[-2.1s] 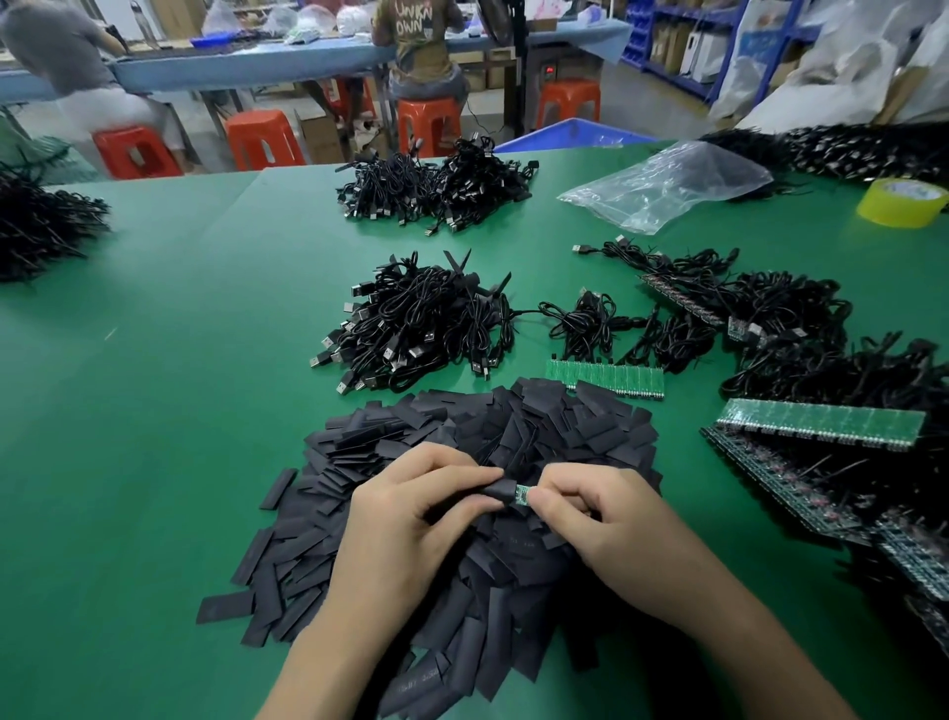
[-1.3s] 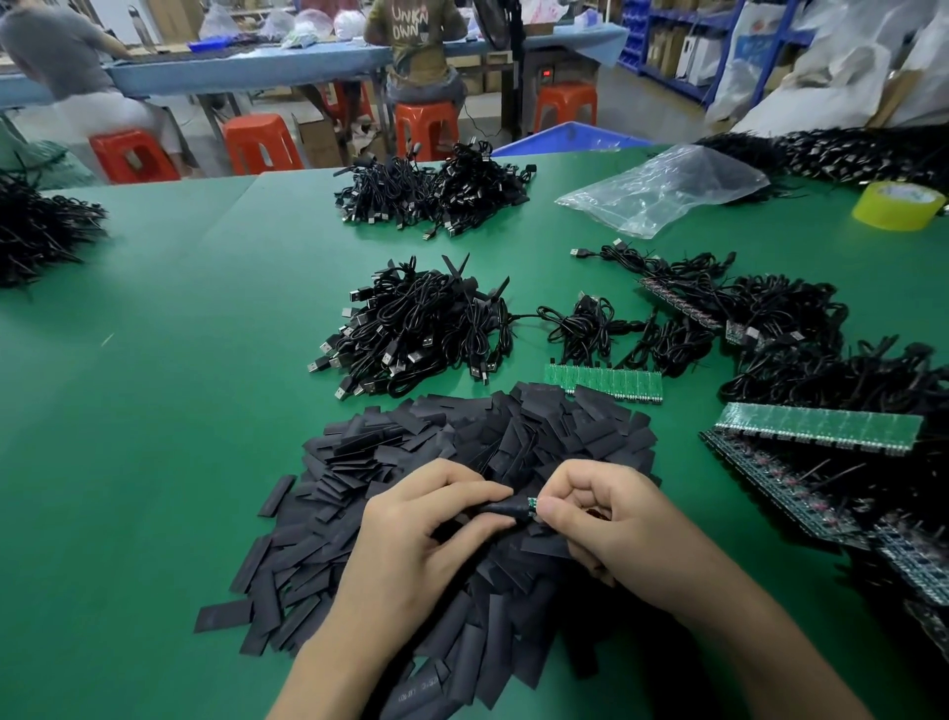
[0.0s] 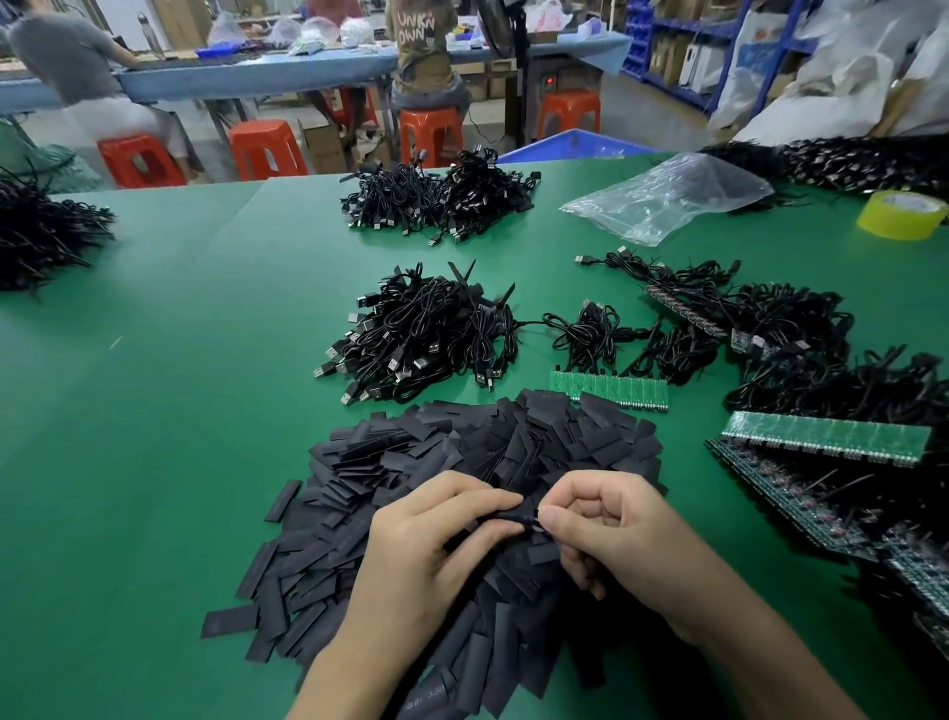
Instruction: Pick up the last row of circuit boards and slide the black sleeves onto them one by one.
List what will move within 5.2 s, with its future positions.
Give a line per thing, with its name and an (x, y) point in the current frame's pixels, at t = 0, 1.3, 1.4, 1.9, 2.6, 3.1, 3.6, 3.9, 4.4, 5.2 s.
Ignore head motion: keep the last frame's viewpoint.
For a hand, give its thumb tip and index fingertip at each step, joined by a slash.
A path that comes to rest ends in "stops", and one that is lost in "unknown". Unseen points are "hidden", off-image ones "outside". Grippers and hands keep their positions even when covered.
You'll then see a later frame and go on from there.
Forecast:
black sleeve: (517, 512) (507, 481) (508, 480) (498, 478) (498, 487) (497, 473) (502, 466) (520, 443) (496, 297) hidden
small circuit board with black USB cable: (535, 520) (528, 496) (530, 495) (517, 500) (511, 501) (522, 488) (530, 479) (547, 469) (539, 373) hidden
left hand: (513, 516)/(511, 495) (522, 506)/(495, 457) (531, 505)/(495, 455) (510, 509)/(494, 462) (503, 509)/(494, 458) (514, 500)/(483, 443) (493, 487)/(480, 437) (527, 485)/(538, 479) (520, 330)/(538, 348) (594, 497)/(596, 495)
right hand: (536, 514)/(543, 536) (536, 500)/(540, 526) (539, 498)/(538, 520) (524, 503)/(530, 519) (519, 506)/(511, 510) (532, 490)/(521, 490) (535, 484)/(524, 484) (546, 473)/(542, 478) (682, 397)/(595, 406) (632, 515)/(641, 508)

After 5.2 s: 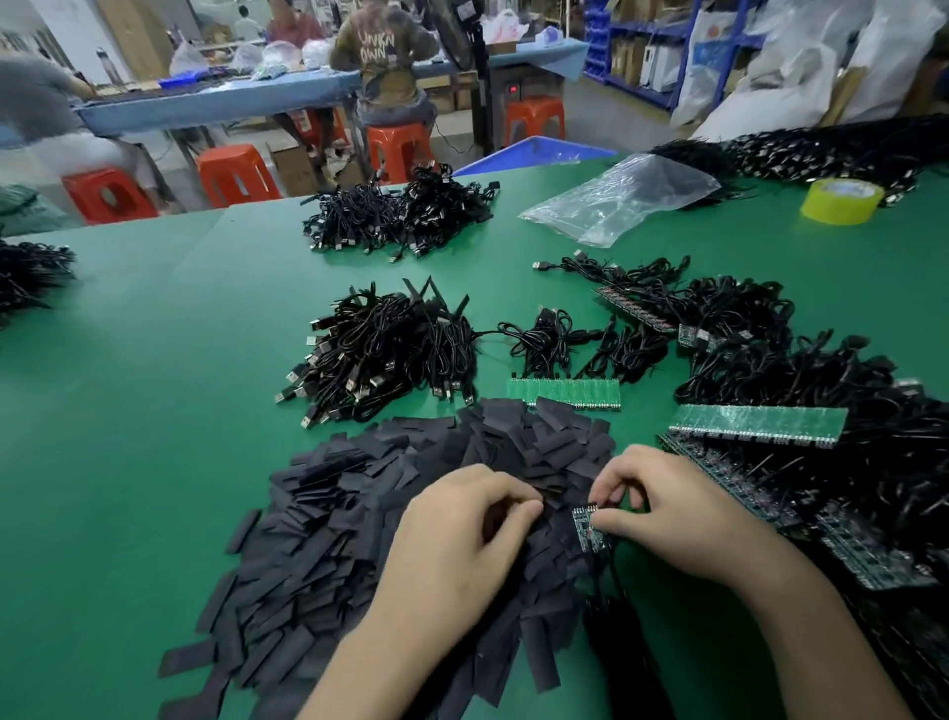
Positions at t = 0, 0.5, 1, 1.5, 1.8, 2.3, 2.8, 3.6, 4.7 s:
small circuit board with black USB cable: (583, 528) (522, 526) (501, 568) (501, 581) (503, 571) (493, 536) (471, 537) (470, 516) (472, 538)
small circuit board with black USB cable: (596, 527) (535, 525) (517, 568) (521, 580) (602, 571) (592, 568) stops
black sleeve: hidden hidden hidden hidden hidden hidden hidden (394, 559) (414, 584)
left hand: (538, 501)/(542, 499) (535, 542)/(530, 544) (508, 581)/(508, 584) (520, 586)/(518, 587) (508, 572)/(508, 575) (420, 506)/(404, 521) (424, 516)/(399, 506) (417, 555)/(414, 545) (424, 606)/(425, 561)
right hand: (584, 515)/(592, 507) (534, 529)/(536, 522) (513, 563)/(512, 577) (519, 575)/(511, 588) (601, 554)/(611, 553) (493, 573)/(482, 631) (481, 560)/(469, 624) (470, 546)/(466, 592) (489, 541)/(495, 614)

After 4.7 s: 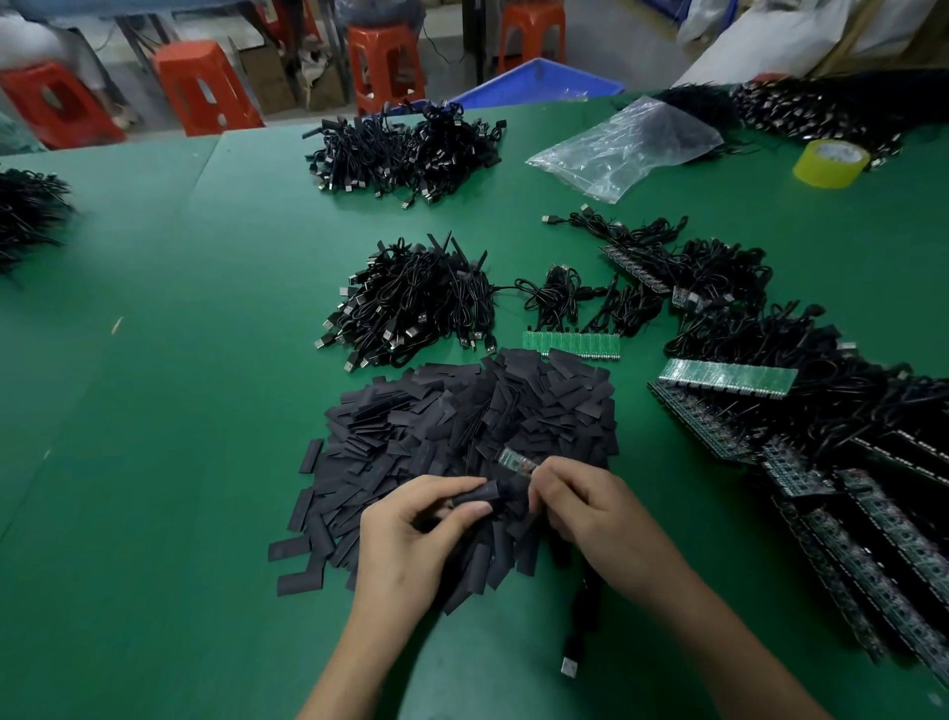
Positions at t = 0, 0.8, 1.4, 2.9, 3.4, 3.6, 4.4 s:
small circuit board with black USB cable: (519, 463) (524, 521) (534, 547) (532, 544) (528, 521) (526, 519) (510, 524)
black sleeve: (477, 494) (487, 516) (504, 544) (508, 542) (503, 506) (502, 504) (495, 510)
left hand: (485, 509)/(484, 479) (497, 528)/(496, 503) (520, 552)/(521, 529) (522, 546)/(522, 528) (498, 526)/(478, 484) (499, 530)/(479, 488) (506, 535)/(488, 507)
right hand: (534, 466)/(536, 513) (534, 523)/(574, 562) (526, 542)/(563, 579) (528, 537)/(540, 574) (527, 515)/(522, 557) (529, 516)/(520, 548) (509, 529)/(526, 556)

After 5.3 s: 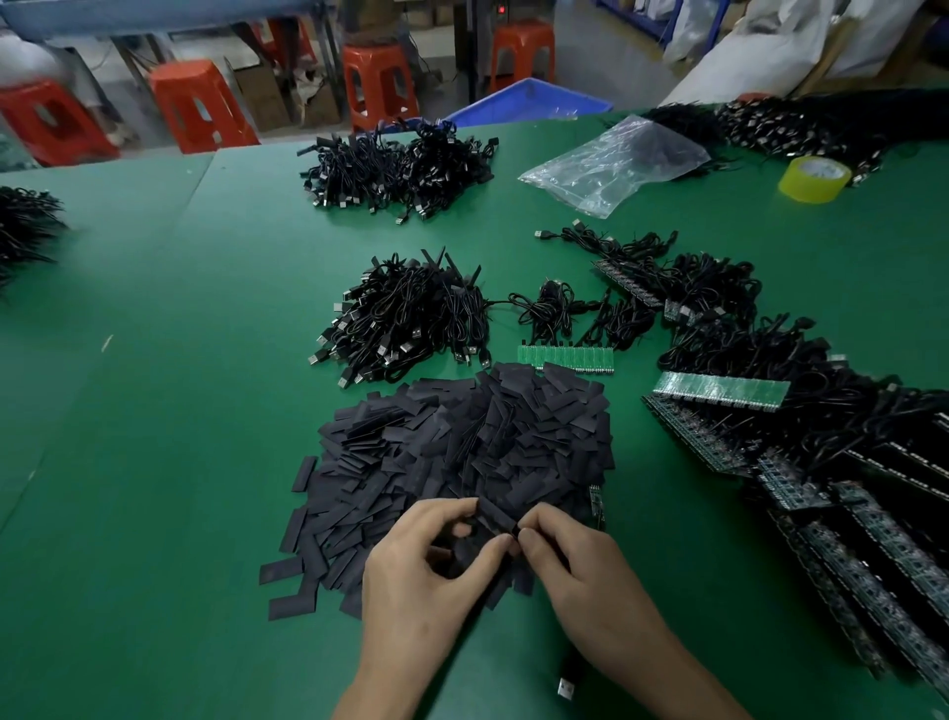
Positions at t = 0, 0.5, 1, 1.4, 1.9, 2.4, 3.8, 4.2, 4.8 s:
small circuit board with black USB cable: (516, 530) (522, 503) (498, 428) (448, 298) hidden hidden hidden hidden hidden
small circuit board with black USB cable: (596, 502) (596, 502) (596, 502) (594, 497) (610, 472) (565, 483) (517, 532) (524, 564) (525, 558)
black sleeve: (497, 515) (502, 487) (498, 397) hidden hidden hidden hidden hidden hidden
black sleeve: hidden hidden hidden hidden hidden (530, 508) (488, 529) (500, 563) (505, 555)
left hand: (504, 544)/(485, 508) (500, 525)/(480, 473) (492, 428)/(497, 415) (460, 285)/(438, 267) (536, 520)/(519, 489) (517, 516)/(527, 512) (487, 543)/(491, 517) (499, 566)/(509, 538) (507, 564)/(515, 539)
right hand: (517, 532)/(523, 564) (524, 504)/(526, 534) (589, 444)/(576, 440) (564, 504)/(592, 520) (608, 498)/(596, 511) (542, 491)/(554, 514) (524, 533)/(532, 560) (526, 554)/(537, 577) (524, 547)/(536, 552)

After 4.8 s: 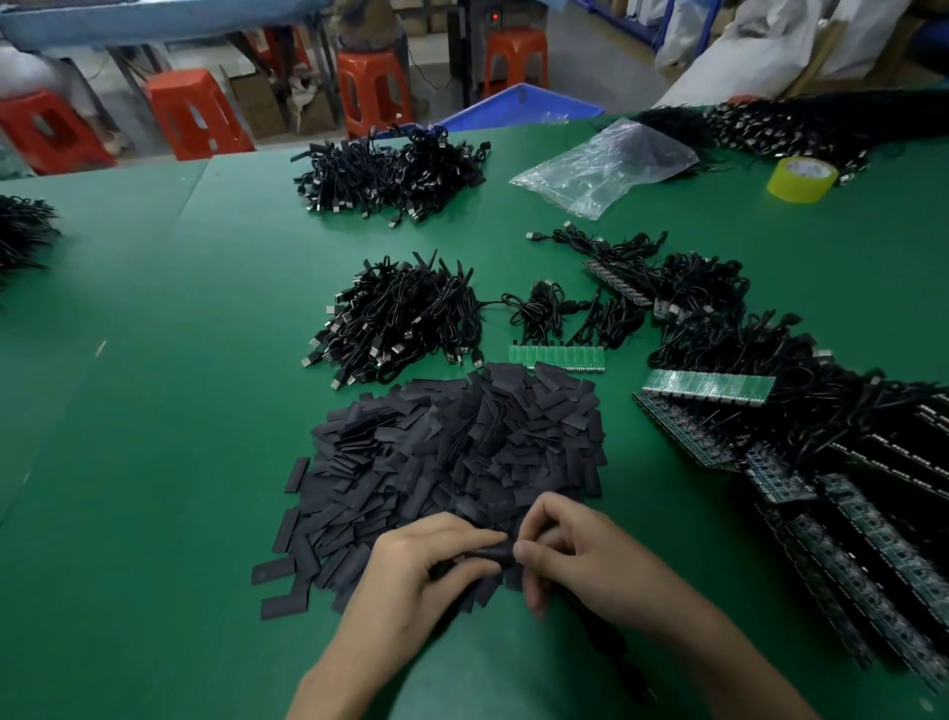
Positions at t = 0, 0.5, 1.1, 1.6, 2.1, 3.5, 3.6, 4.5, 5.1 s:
small circuit board with black USB cable: (513, 552) (515, 549) (512, 560) (512, 577) (505, 559) (530, 481) (533, 459) hidden hidden
black sleeve: (494, 551) (496, 547) (498, 560) (499, 574) (484, 559) (508, 446) (521, 420) hidden hidden
row of green circuit boards with cables: (558, 356) (558, 356) (558, 356) (558, 356) (558, 356) (558, 356) (558, 356) (558, 356) (574, 342)
left hand: (496, 560)/(504, 534) (500, 555)/(501, 531) (498, 560)/(501, 536) (504, 577)/(507, 554) (492, 565)/(491, 542) (544, 564)/(531, 496) (531, 535)/(535, 486) (528, 328)/(521, 313) (548, 316)/(546, 320)
right hand: (513, 542)/(525, 548) (522, 548)/(526, 557) (516, 558)/(519, 570) (514, 576)/(518, 583) (514, 555)/(517, 571) (531, 477)/(526, 487) (540, 460)/(534, 459) (549, 484)/(562, 454) (549, 485)/(565, 454)

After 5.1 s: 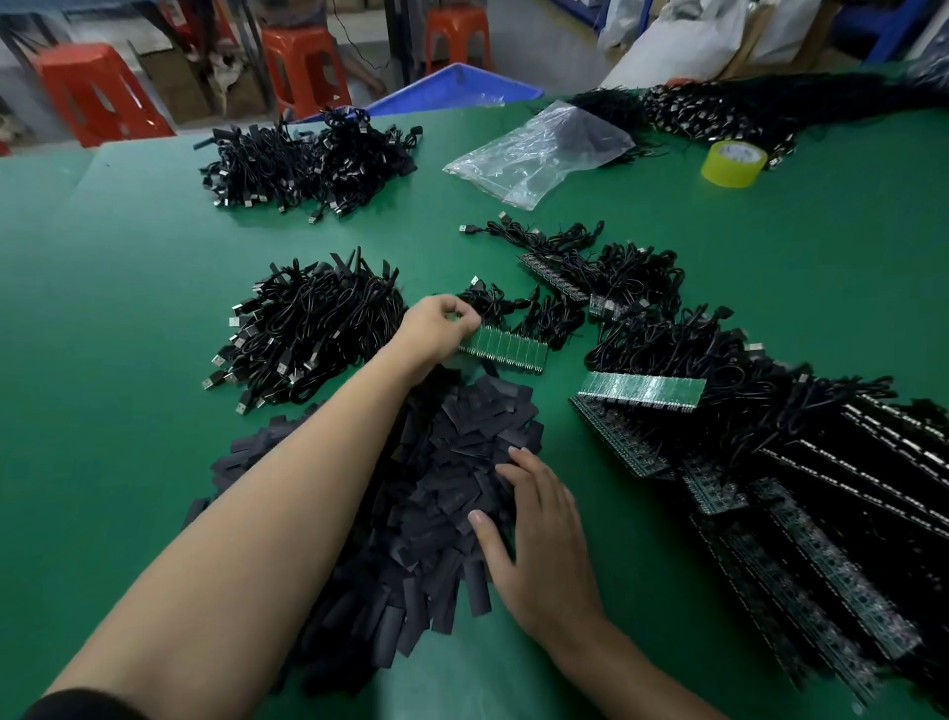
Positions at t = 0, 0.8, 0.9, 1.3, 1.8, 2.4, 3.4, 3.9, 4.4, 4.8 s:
row of green circuit boards with cables: (504, 347) (537, 301) (543, 284) (540, 308) (341, 495) (452, 624) (454, 599) (459, 612) (509, 588) hidden
short section of circuit boards with cables: hidden hidden hidden hidden hidden hidden (406, 598) (410, 608) (374, 515) (448, 562)
small circuit board with black USB cable: hidden hidden hidden hidden hidden hidden hidden hidden (390, 537) (416, 469)
left hand: (475, 320)/(473, 325) (512, 300)/(521, 287) (508, 278)/(517, 267) (500, 298)/(494, 279) (318, 504)/(328, 486) (415, 599)/(424, 610) (414, 579)/(408, 596) (416, 585)/(423, 594) (381, 512)/(377, 521) (350, 536)/(327, 519)
right hand: (478, 511)/(497, 472) (477, 513)/(497, 470) (478, 513)/(497, 469) (488, 509)/(505, 466) (636, 457)/(615, 396) (433, 599)/(456, 617) (405, 582)/(424, 591) (410, 584)/(420, 597) (395, 542)/(380, 587) (437, 474)/(447, 529)

